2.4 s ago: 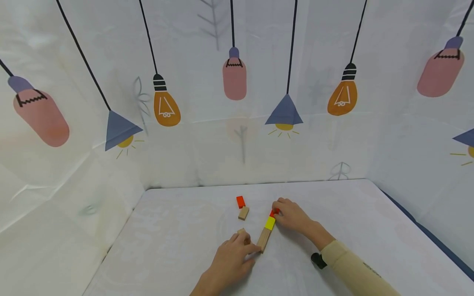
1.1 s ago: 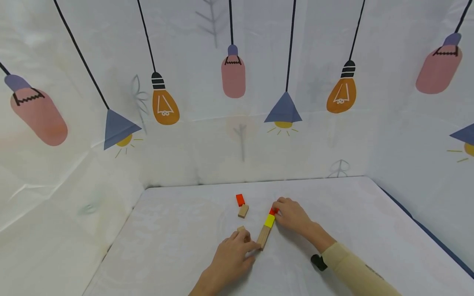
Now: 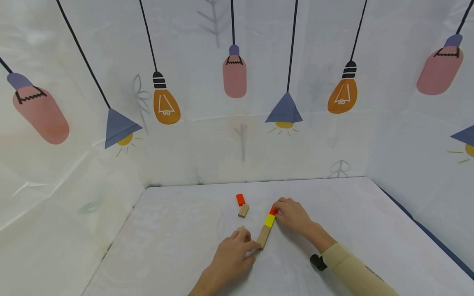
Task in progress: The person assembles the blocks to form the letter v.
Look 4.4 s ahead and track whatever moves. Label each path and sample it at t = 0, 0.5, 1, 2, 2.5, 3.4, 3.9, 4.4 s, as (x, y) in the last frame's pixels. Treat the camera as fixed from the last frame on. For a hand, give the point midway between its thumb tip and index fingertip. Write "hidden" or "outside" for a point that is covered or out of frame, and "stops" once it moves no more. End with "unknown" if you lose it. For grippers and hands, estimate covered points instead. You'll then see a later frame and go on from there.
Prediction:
left hand: (259, 257) (259, 257) (259, 255) (245, 221) (244, 215) (247, 215) (244, 217) (242, 217)

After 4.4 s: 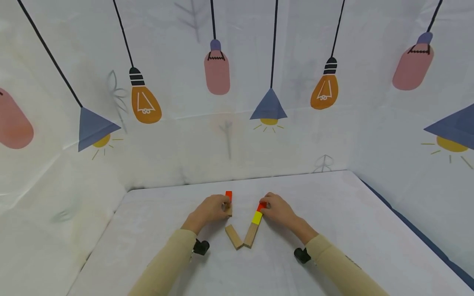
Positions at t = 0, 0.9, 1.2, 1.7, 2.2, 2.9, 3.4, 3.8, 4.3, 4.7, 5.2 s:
short plain wooden block: (229, 210) (224, 212) (224, 212) (224, 214) (225, 218) stops
left hand: (229, 215) (224, 218) (224, 218) (223, 221) (225, 224) stops

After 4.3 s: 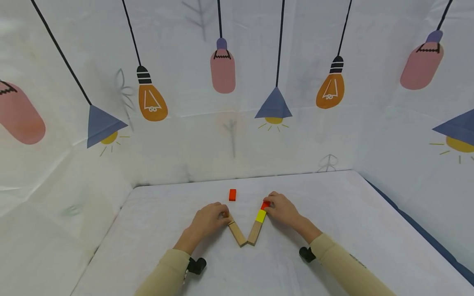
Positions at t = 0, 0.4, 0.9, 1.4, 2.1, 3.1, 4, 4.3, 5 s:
left hand: (230, 222) (230, 223) (230, 222) (230, 223) (230, 210) (226, 196) (231, 197) stops

